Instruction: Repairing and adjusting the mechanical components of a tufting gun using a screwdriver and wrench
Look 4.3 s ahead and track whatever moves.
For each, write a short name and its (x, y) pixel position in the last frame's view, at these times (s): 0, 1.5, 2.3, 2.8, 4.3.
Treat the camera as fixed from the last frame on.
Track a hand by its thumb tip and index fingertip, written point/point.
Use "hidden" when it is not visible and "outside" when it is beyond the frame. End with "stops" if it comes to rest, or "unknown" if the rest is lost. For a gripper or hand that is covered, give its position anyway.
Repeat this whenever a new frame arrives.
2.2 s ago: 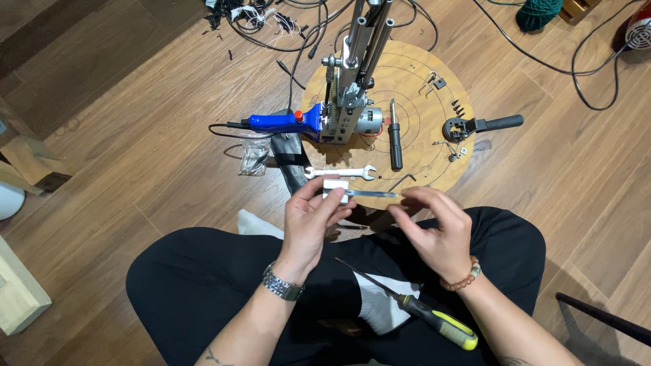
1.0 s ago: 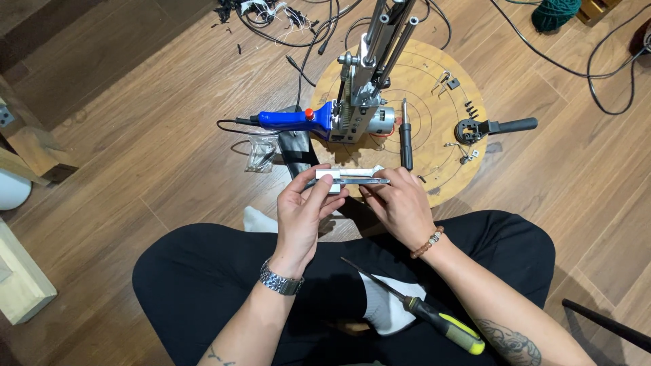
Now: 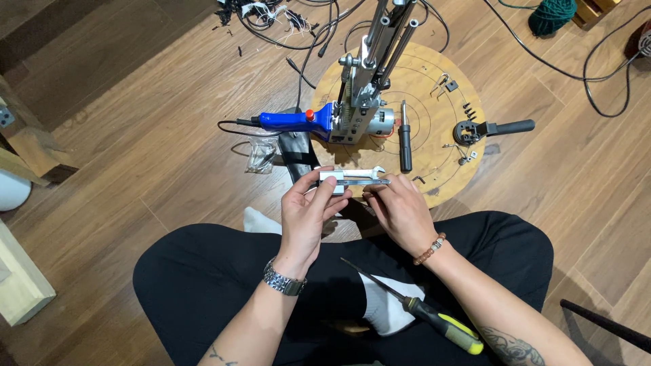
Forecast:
metal slider block with flat blade: (343, 182) (352, 193) (356, 192) (354, 191) (373, 214)
left hand: (334, 180)/(332, 167) (348, 189)/(349, 176) (347, 189)/(347, 175) (345, 188)/(345, 174) (371, 215)/(372, 193)
right hand: (367, 197)/(369, 192) (372, 204)/(373, 196) (412, 182)/(413, 175) (389, 183)/(389, 178) (387, 217)/(384, 207)

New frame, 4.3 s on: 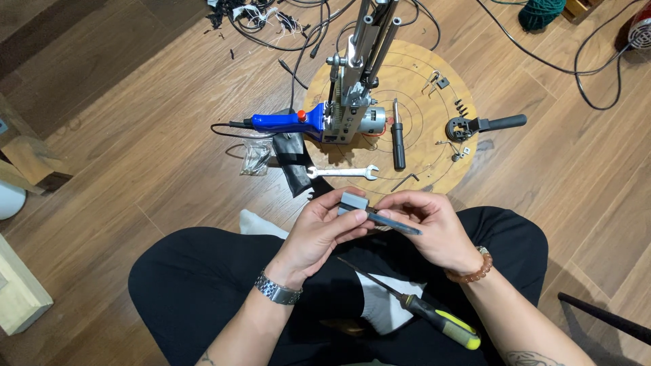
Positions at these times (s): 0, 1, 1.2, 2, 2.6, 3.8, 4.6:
metal slider block with flat blade: (366, 211) (327, 187) (327, 187) (340, 197) (448, 227) (468, 238) (461, 239)
long screwdriver with yellow and black handle: (413, 304) (413, 304) (410, 308) (412, 267) (456, 283) hidden hidden
left hand: (364, 213)/(365, 191) (322, 192)/(321, 167) (322, 193)/(321, 167) (334, 208)/(333, 177) (434, 227)/(436, 198) (458, 240)/(459, 214) (449, 239)/(450, 215)
right hand: (380, 214)/(377, 204) (334, 259)/(330, 257) (333, 259)/(330, 258) (439, 221)/(453, 213) (489, 252)/(505, 246) (511, 257)/(507, 242) (501, 268)/(496, 244)

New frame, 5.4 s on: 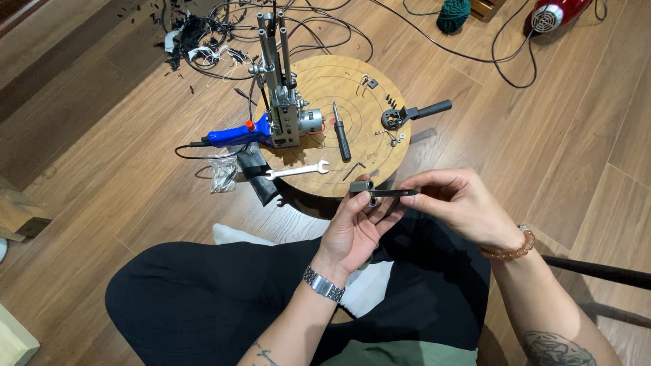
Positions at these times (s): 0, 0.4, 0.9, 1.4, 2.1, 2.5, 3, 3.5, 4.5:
metal slider block with flat blade: (373, 191) (369, 191) (355, 192) (288, 233) (278, 233) stops
long screwdriver with yellow and black handle: hidden (369, 254) (364, 249) (385, 218) (392, 205) stops
left hand: (368, 195)/(367, 176) (362, 195)/(361, 177) (347, 196)/(350, 177) (279, 238)/(281, 204) (274, 234)/(273, 207) (275, 235)/(276, 210) stops
right hand: (400, 201)/(393, 187) (393, 210)/(387, 194) (362, 254)/(352, 246) (387, 235)/(367, 214) (413, 221)/(393, 202) (416, 220)/(397, 203) (422, 215)/(400, 204) (421, 215)/(399, 204) (420, 216)/(393, 199)

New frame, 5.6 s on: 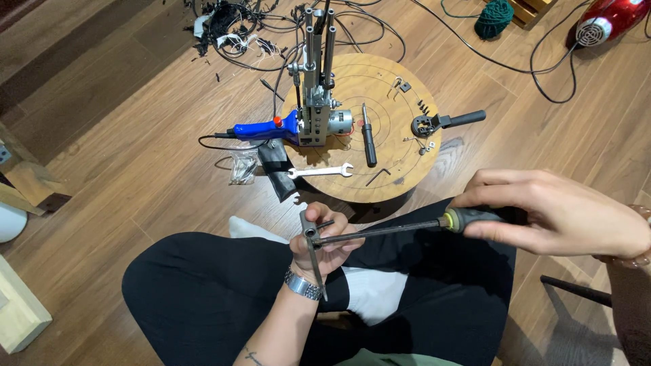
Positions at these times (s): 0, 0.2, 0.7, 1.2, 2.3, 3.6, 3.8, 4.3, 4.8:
metal slider block with flat blade: (311, 242) (315, 242) (323, 238) (328, 232) (331, 230) (337, 218) (357, 204) (365, 202) (364, 206)
long screwdriver with yellow and black handle: (434, 223) (433, 222) (434, 219) (434, 211) (435, 209) (437, 208) (440, 203) (465, 182) (463, 186)
left hand: (307, 246)/(311, 218) (308, 245)/(314, 217) (319, 240)/(322, 215) (325, 236)/(328, 209) (325, 231)/(330, 206) (329, 222)/(336, 202) (351, 209)/(355, 190) (370, 220)/(354, 188) (367, 221)/(354, 191)
right hand: (470, 236)/(452, 213) (473, 235)/(459, 219) (471, 222)/(461, 218) (472, 232)/(467, 201) (475, 226)/(466, 202) (477, 217)/(460, 207) (472, 209)/(454, 197) (489, 196)/(473, 193) (488, 201)/(475, 201)

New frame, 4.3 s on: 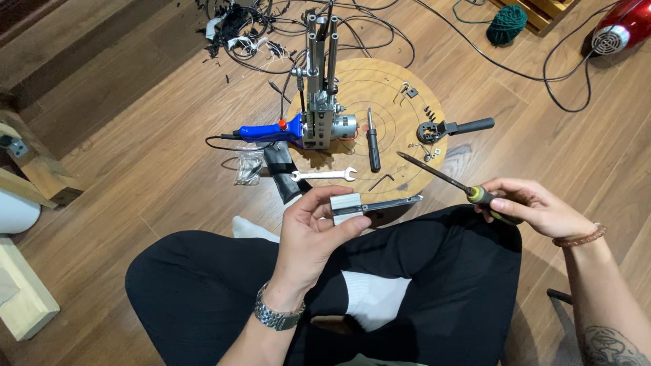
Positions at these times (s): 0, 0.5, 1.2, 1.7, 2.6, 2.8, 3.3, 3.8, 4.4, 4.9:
metal slider block with flat blade: (361, 207) (361, 211) (365, 214) (367, 209) (336, 192) (333, 200) (326, 207) (320, 202) (312, 192) (309, 185)
long screwdriver with yellow and black handle: (467, 190) (465, 194) (466, 198) (469, 200) (444, 234) (442, 234) (439, 242) (430, 241) (414, 243) (404, 239)
left hand: (365, 226)/(351, 193) (363, 226)/(351, 196) (366, 231)/(356, 196) (367, 232)/(357, 197) (317, 190)/(353, 184) (318, 196)/(348, 205) (309, 196)/(343, 177) (309, 192)/(338, 170) (300, 188)/(329, 168) (297, 181)/(327, 171)
right hand: (491, 205)/(476, 202) (490, 211)/(477, 210) (491, 213)/(478, 213) (494, 216)/(480, 215) (479, 266)/(462, 226) (478, 268)/(461, 228) (476, 277)/(457, 236) (469, 275)/(450, 235) (448, 271)/(425, 240) (433, 263)/(417, 227)

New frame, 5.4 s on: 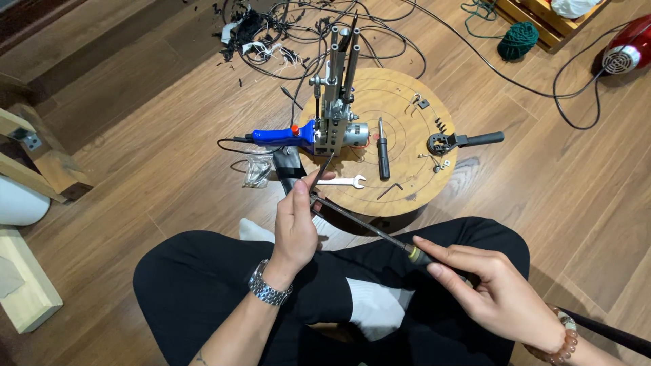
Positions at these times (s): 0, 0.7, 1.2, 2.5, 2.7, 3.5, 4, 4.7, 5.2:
metal slider block with flat blade: (315, 188) (317, 180) (323, 174) (383, 92) (393, 24) (362, 2) outside outside (359, 7)
long screwdriver with yellow and black handle: (407, 249) (409, 239) (420, 156) (390, 146) stops
left hand: (300, 184)/(331, 173) (301, 171)/(333, 156) (329, 179)/(320, 142) (383, 114)/(360, 54) (355, 69)/outside (331, 44)/(332, 11) (333, 44)/(333, 14) (339, 23)/outside (341, 53)/outside
right hand: (431, 271)/(413, 239) (436, 261)/(416, 229) (420, 189)/(429, 161) (386, 126)/(384, 78) (381, 66)/(386, 5) (353, 50)/outside (353, 50)/(353, 3) (355, 49)/(354, 10) (357, 47)/outside

